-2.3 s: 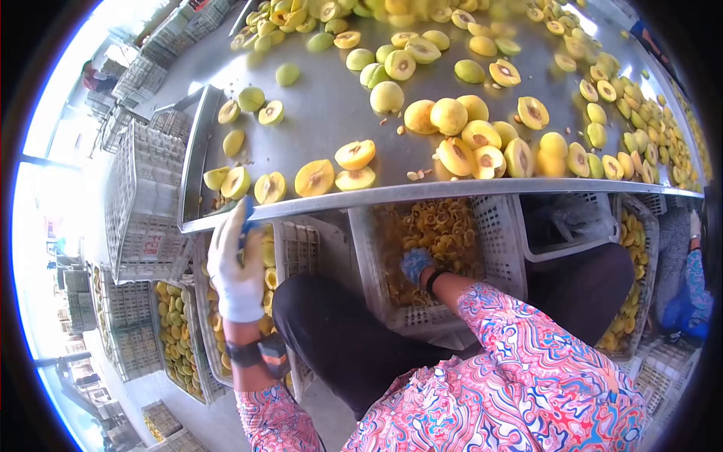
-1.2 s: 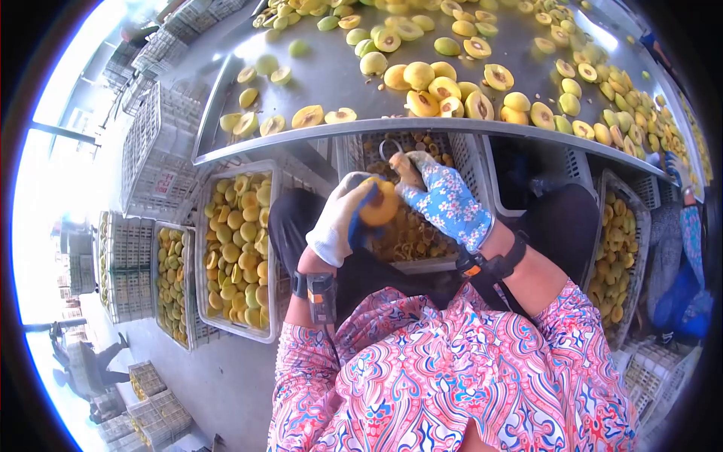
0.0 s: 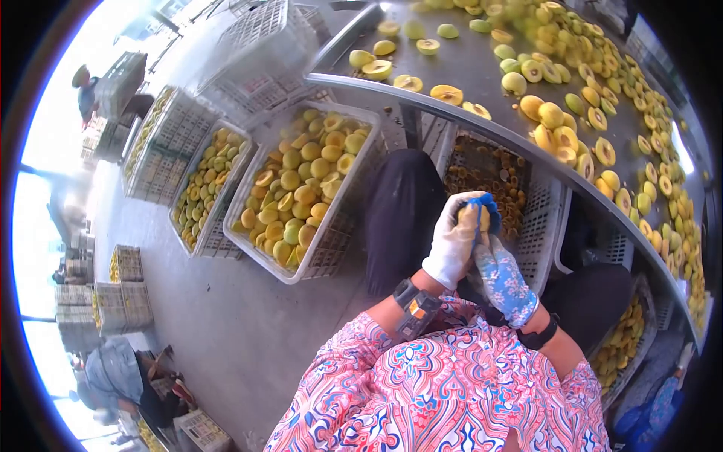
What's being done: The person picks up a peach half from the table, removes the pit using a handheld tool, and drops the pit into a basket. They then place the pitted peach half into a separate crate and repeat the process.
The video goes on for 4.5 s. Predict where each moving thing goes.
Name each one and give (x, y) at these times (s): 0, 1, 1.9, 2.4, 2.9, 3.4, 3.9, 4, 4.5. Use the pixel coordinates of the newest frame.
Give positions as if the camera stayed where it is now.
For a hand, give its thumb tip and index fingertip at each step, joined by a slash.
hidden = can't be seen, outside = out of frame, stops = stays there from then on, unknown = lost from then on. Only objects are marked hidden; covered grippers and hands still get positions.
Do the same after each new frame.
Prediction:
pitting tool with wooden handle: (485, 229) (508, 233) (496, 217) (494, 234) (493, 240) (501, 236) (509, 219) (511, 216) (518, 217)
orange-yellow peach half: (471, 217) (471, 210) (242, 217) hidden hidden hidden hidden hidden hidden
left hand: (474, 203)/(483, 197) (443, 179)/(479, 185) (243, 219)/(233, 218) (270, 233)/(260, 223) (284, 231)/(282, 225) (348, 143)/(348, 129) (454, 95)/(450, 88) (453, 89)/(452, 85) (490, 115)/(486, 101)
right hand: (475, 245)/(475, 245) (522, 226)/(504, 245) (491, 230)/(496, 214) (491, 246)/(494, 228) (487, 251)/(491, 235) (497, 247)/(500, 234) (506, 233)/(509, 217) (509, 231)/(512, 215) (512, 231)/(516, 215)

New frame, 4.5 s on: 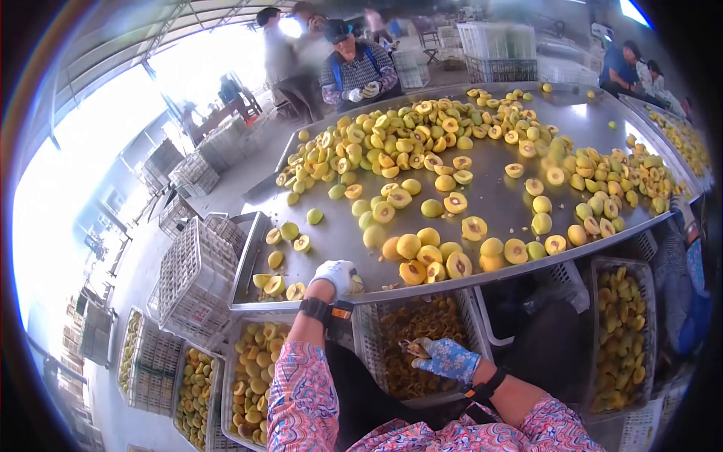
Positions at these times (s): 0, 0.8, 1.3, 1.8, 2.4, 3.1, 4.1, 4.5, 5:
pitting tool with wooden handle: (416, 349) (412, 341) (402, 373) (394, 378) (424, 350) (408, 344) (428, 368) (426, 340) (413, 333)
pale yellow peach half: (354, 282) (391, 345) (391, 360) (387, 365) (381, 362) (370, 362) hidden hidden hidden
pale yellow-green peach half: (374, 236) (374, 236) (374, 236) (374, 236) (374, 236) (374, 236) (374, 236) (366, 244) (399, 327)
left hand: (358, 285)/(353, 274) (368, 327)/(398, 321) (372, 349)/(391, 342) (361, 358)/(391, 346) (362, 348)/(387, 342) (369, 361)/(370, 359) (353, 248)/(353, 232) (371, 239)/(369, 234) (381, 310)/(406, 304)
right hand: (414, 364)/(416, 347) (408, 356)/(415, 338) (396, 382)/(404, 369) (399, 377)/(401, 395) (422, 367)/(429, 352) (396, 364)/(393, 351) (430, 375)/(427, 374) (433, 354)/(431, 346) (413, 349)/(422, 332)

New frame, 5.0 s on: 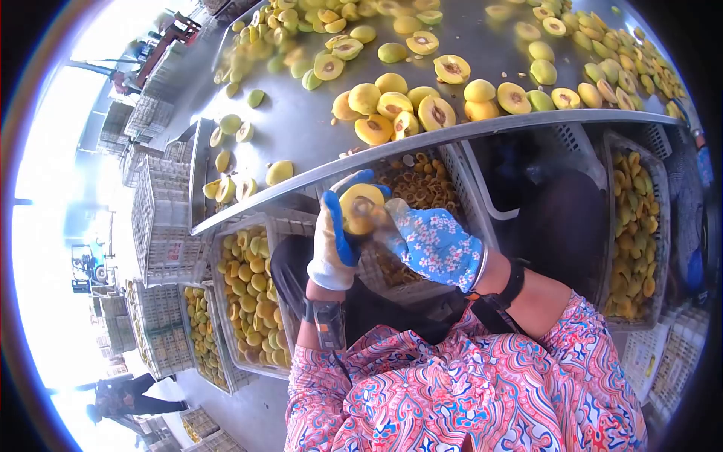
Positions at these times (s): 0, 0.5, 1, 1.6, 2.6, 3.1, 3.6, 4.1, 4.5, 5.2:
pitting tool with wooden handle: (380, 216) (388, 220) (387, 227) (381, 247) (432, 236) hidden hidden hidden (442, 258) (418, 257)
pale yellow-green peach half: (361, 208) (369, 212) (373, 208) (374, 218) (358, 216) (257, 287) hidden hidden hidden hidden
left hand: (322, 191)/(364, 175) (335, 198)/(371, 181) (357, 200)/(366, 183) (357, 211)/(375, 195) (315, 213)/(355, 198) (252, 286)/(240, 282) (224, 305)/(213, 307) (217, 281)/(214, 282) (249, 234)/(242, 233) (233, 207)/(231, 200)
right hand: (383, 238)/(393, 213) (388, 241)/(399, 222) (383, 242)/(385, 228) (380, 245)/(386, 264) (433, 238)/(435, 222) (440, 266)/(440, 253) (444, 266)/(451, 259) (444, 269)/(454, 261) (441, 266)/(450, 262) (421, 268)/(419, 260)

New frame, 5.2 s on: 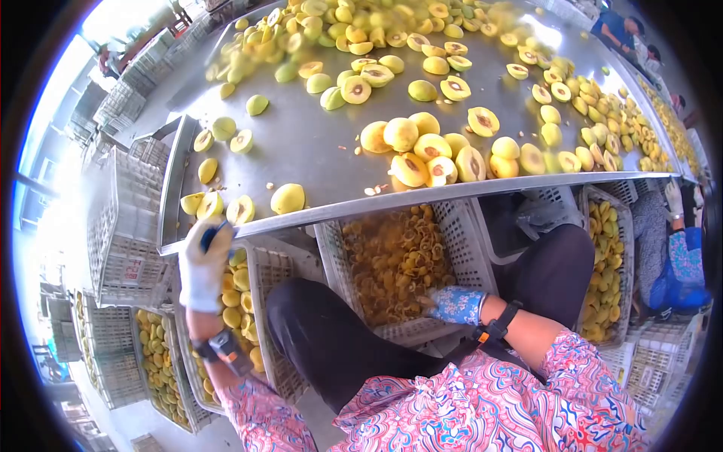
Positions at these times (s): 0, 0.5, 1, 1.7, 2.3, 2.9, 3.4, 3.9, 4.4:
pitting tool with wooden handle: (425, 299) (438, 290) (437, 266) (437, 280) (416, 289) (421, 292) (407, 310) (408, 306) (415, 296)
orange peach half: (375, 137) (362, 131) (413, 253) (410, 271) (421, 278) (407, 282) (390, 289) (375, 277) (238, 406)
left hand: (234, 232)/(231, 222) (368, 147)/(360, 122) (379, 230)/(419, 231) (386, 254)/(411, 246) (408, 260)/(418, 249) (406, 267)/(407, 256) (395, 278)/(397, 265) (367, 263)/(383, 265) (235, 401)/(221, 400)
right hand: (430, 311)/(423, 302) (445, 306)/(442, 291) (437, 291)/(443, 265) (437, 299)/(444, 280) (414, 307)/(419, 292) (420, 309)/(420, 292) (416, 315)/(417, 328) (421, 311)/(415, 322) (416, 307)/(422, 305)

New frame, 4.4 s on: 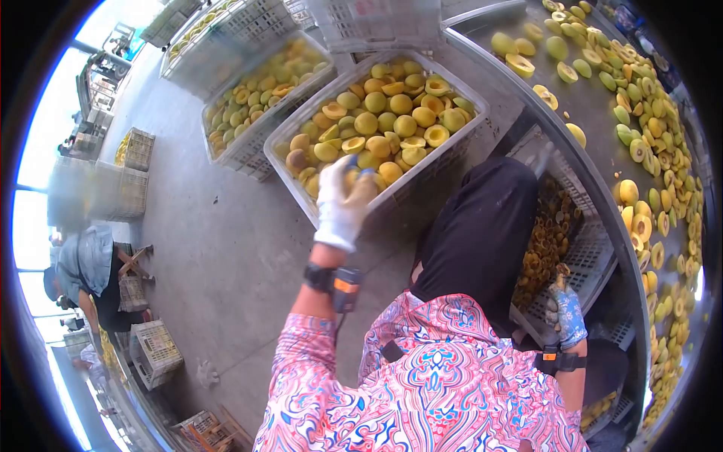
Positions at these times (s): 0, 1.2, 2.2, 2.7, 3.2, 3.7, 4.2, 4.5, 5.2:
pitting tool with wooden handle: (561, 279) (563, 294) (597, 282) (593, 284) (587, 313) (542, 295) (539, 298) (537, 301) (532, 302)
golden peach half: (627, 218) (631, 222) (591, 262) (588, 256) (591, 258) hidden hidden hidden hidden
brownish peach half: (296, 159) (296, 159) (296, 159) (296, 159) (296, 159) (296, 159) (297, 158) (300, 164) (320, 154)
left hand: (365, 174)/(351, 158) (635, 226)/(636, 210) (614, 250)/(613, 258) (610, 259)/(609, 253) (598, 271)/(607, 247) (332, 174)/(317, 160) (297, 170)/(289, 147) (294, 176)/(291, 157) (325, 163)/(320, 147)
right hand: (554, 286)/(556, 289) (559, 304)/(556, 299) (592, 293)/(596, 287) (588, 288)/(574, 294) (594, 307)/(576, 318) (541, 292)/(538, 299) (539, 299)/(533, 302) (536, 304)/(532, 306) (532, 306)/(531, 309)

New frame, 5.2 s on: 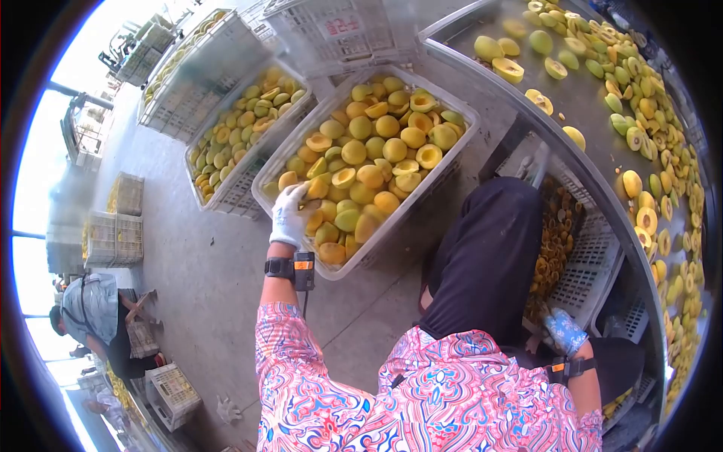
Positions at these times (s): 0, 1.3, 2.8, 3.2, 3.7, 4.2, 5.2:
pitting tool with wooden handle: (544, 312) (547, 313) hidden hidden (546, 310) (559, 296) (607, 295)
yellow peach half: (646, 219) (646, 219) (646, 219) (646, 219) (646, 219) (646, 219) (611, 276)
brownish peach half: (310, 194) (340, 189) (310, 217) (310, 217) hidden hidden hidden
left hand: (316, 204)/(309, 187) (338, 193)/(331, 177) (259, 197)/(254, 190) (294, 183)/(283, 168) (292, 178)/(277, 175) (608, 139)/(620, 123) (632, 263)/(630, 263)
right hand: (544, 316)/(544, 319) (546, 319)/(543, 323) (547, 315)/(544, 315) (546, 320)/(545, 316) (548, 323)/(545, 325) (557, 309)/(554, 300) (600, 309)/(609, 298)

